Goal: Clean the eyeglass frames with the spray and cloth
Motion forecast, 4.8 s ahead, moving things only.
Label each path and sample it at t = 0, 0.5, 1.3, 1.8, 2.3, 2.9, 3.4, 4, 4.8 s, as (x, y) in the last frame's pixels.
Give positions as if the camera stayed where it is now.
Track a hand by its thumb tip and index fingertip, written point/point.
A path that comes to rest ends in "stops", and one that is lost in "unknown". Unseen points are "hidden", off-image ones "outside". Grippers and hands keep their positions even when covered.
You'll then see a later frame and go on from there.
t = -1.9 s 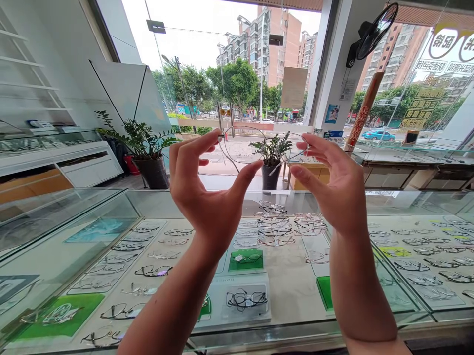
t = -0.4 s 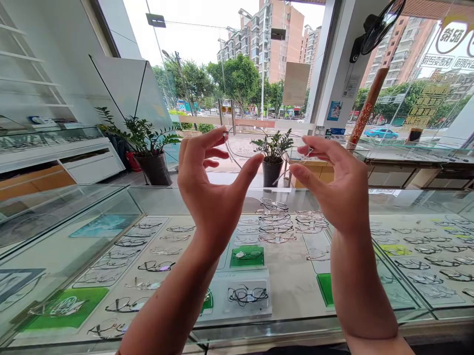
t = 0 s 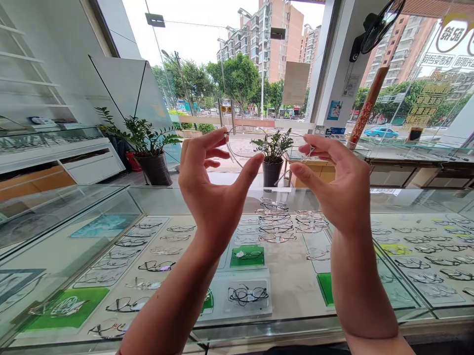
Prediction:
thin metal eyeglasses with white tag: (268, 145) (269, 145) (268, 146) (268, 146) (267, 147) (280, 168) (288, 163) (283, 154) (281, 150)
left hand: (264, 155)/(233, 135) (263, 155)/(233, 135) (263, 155)/(232, 136) (264, 156)/(231, 134) (266, 156)/(229, 137) (269, 168)/(251, 150) (283, 176)/(258, 151) (277, 166)/(237, 136) (272, 165)/(229, 132)
right hand: (290, 166)/(301, 139) (290, 165)/(300, 139) (289, 166)/(299, 140) (287, 165)/(298, 141) (285, 164)/(296, 142) (290, 162)/(287, 165) (303, 156)/(297, 159) (294, 163)/(312, 132) (339, 143)/(312, 133)

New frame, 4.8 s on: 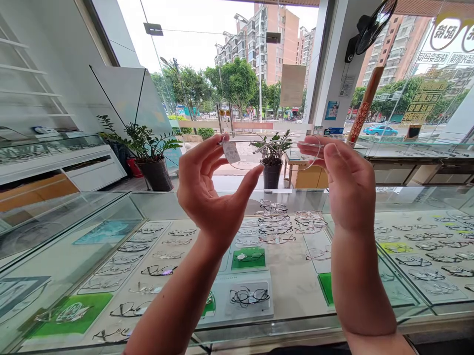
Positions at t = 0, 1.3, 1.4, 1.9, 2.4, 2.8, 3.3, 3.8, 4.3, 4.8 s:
thin metal eyeglasses with white tag: (273, 155) (289, 187) (289, 188) (273, 166) (273, 171) (286, 179) (312, 216) (331, 222) (326, 219) (326, 218)
left hand: (264, 169)/(222, 140) (287, 198)/(265, 153) (285, 202)/(269, 153) (279, 173)/(273, 185) (276, 174)/(273, 178) (280, 188)/(280, 190) (302, 213)/(300, 217) (320, 229)/(317, 232) (314, 224)/(310, 223) (313, 224)/(311, 227)
right hand: (326, 147)/(302, 137) (286, 181)/(287, 195) (285, 184)/(288, 197) (270, 171)/(273, 177) (275, 179)/(273, 175) (309, 179)/(325, 184) (338, 201)/(346, 206) (337, 202)/(344, 207) (337, 200)/(345, 207) (340, 198)/(348, 209)

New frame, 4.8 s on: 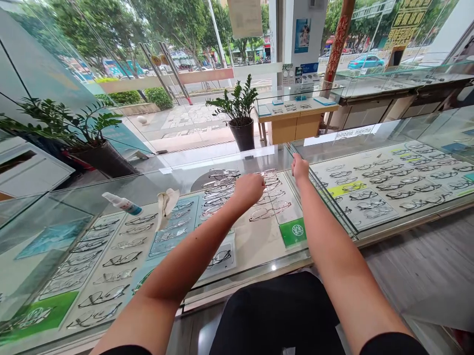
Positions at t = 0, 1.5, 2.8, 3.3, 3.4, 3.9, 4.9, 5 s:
thin metal eyeglasses with white tag: (268, 180) hidden (237, 188) stops
thin wire-rimmed eyeglasses: hidden (205, 185) (195, 182) (201, 182) (204, 181) (210, 184) (215, 180) (213, 180)
left hand: (261, 188)/(262, 191) (201, 188)/(208, 192) (195, 185)/(199, 185) (204, 188)/(206, 189) (205, 187)/(207, 188) (206, 191)/(214, 192) (135, 190)/(100, 185) (138, 193)/(101, 192)
right hand: (293, 154)/(300, 164) (206, 189)/(217, 191) (204, 201)/(198, 186) (217, 186)/(221, 160) (211, 194)/(211, 173) (208, 193)/(209, 192) (217, 173)/(214, 179) (218, 172)/(213, 178)

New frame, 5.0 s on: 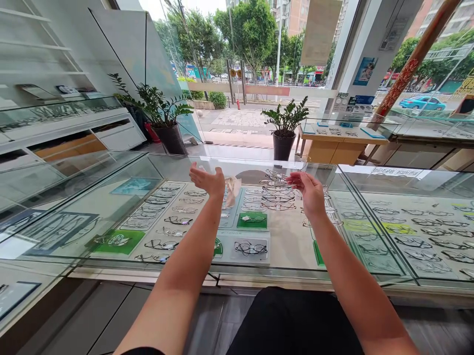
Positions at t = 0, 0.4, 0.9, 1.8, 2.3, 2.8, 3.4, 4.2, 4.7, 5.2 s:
thin wire-rimmed eyeglasses: (292, 177) (294, 176) (290, 176) (283, 181) (285, 178) (286, 177) (287, 176) (285, 178) (282, 177) (283, 181)
small spray bottle: (206, 174) (206, 173) (266, 182) (266, 187) (271, 194) (235, 183) (206, 173) (211, 176) stops
beige cleaning cloth: (231, 190) (231, 190) (231, 190) (231, 190) (231, 190) (231, 190) (231, 190) (240, 180) (263, 183) (273, 182)
left hand: (217, 170)/(198, 162) (210, 176)/(205, 170) (260, 165)/(264, 187) (266, 175)/(266, 192) (277, 184)/(271, 201) unknown
right hand: (300, 172)/(290, 176) (299, 172)/(290, 175) (280, 182)/(274, 189) (274, 188)/(270, 197) (286, 178)/(280, 185) (289, 179)/(283, 185) (290, 179)/(283, 185) (288, 180)/(282, 187) (284, 183)/(278, 190) (277, 187)/(272, 195)

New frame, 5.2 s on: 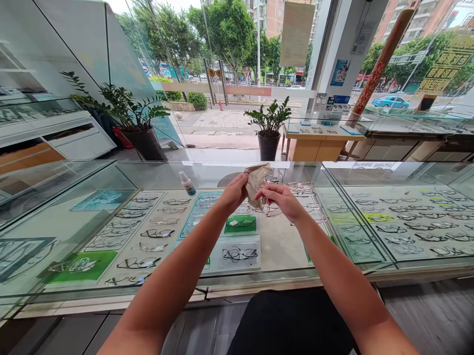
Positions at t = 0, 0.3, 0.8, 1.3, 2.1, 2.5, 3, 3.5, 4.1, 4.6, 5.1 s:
beige cleaning cloth: (256, 184) (259, 183) (260, 185) (258, 185) (257, 188) (258, 189) (253, 197) (254, 192) (250, 202) (255, 193) (252, 196)
left hand: (250, 172)/(257, 174) (251, 170)/(260, 179) (257, 183)/(260, 186) (258, 183)/(263, 182) (258, 184)/(262, 182) (257, 181)/(261, 185) (259, 177)/(258, 192) (263, 186)/(262, 193) (255, 174)/(260, 193) (263, 183)/(263, 191) (264, 181)/(258, 196)
right hand: (261, 190)/(257, 198) (261, 188)/(257, 197) (259, 193)/(256, 203) (262, 191)/(258, 200) (260, 193)/(258, 203) (262, 192)/(259, 201) (258, 195)/(258, 206) (259, 194)/(258, 204) (253, 199)/(256, 209) (261, 191)/(260, 202) (257, 195)/(258, 206)

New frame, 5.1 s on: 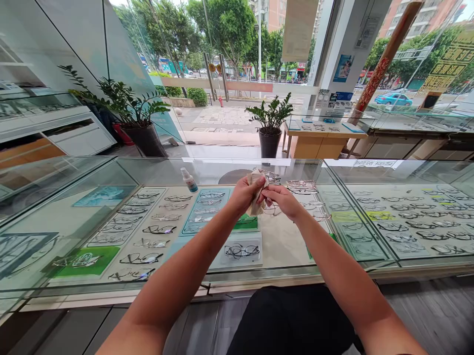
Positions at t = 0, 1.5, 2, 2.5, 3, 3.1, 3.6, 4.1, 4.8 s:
thin wire-rimmed eyeglasses: (267, 184) (278, 178) (275, 177) (275, 175) (275, 175) (274, 175) (274, 175) (275, 175) (272, 180)
beige cleaning cloth: (256, 192) (265, 202) (264, 202) (264, 202) (263, 201) (263, 201) (264, 201) (263, 202) (237, 193)
left hand: (267, 177)/(261, 193) (272, 186)/(277, 190) (274, 189)/(274, 192) (274, 185)/(275, 190) (272, 183)/(274, 189) (274, 186)/(275, 189) (276, 192)/(273, 194) (275, 187)/(273, 193) (235, 167)/(235, 171)
right hand: (260, 192)/(261, 202) (279, 172)/(273, 182) (275, 175)/(269, 185) (276, 174)/(270, 183) (275, 175)/(268, 182) (275, 175)/(268, 182) (274, 175)/(268, 182) (274, 175)/(269, 183) (279, 173)/(275, 182)

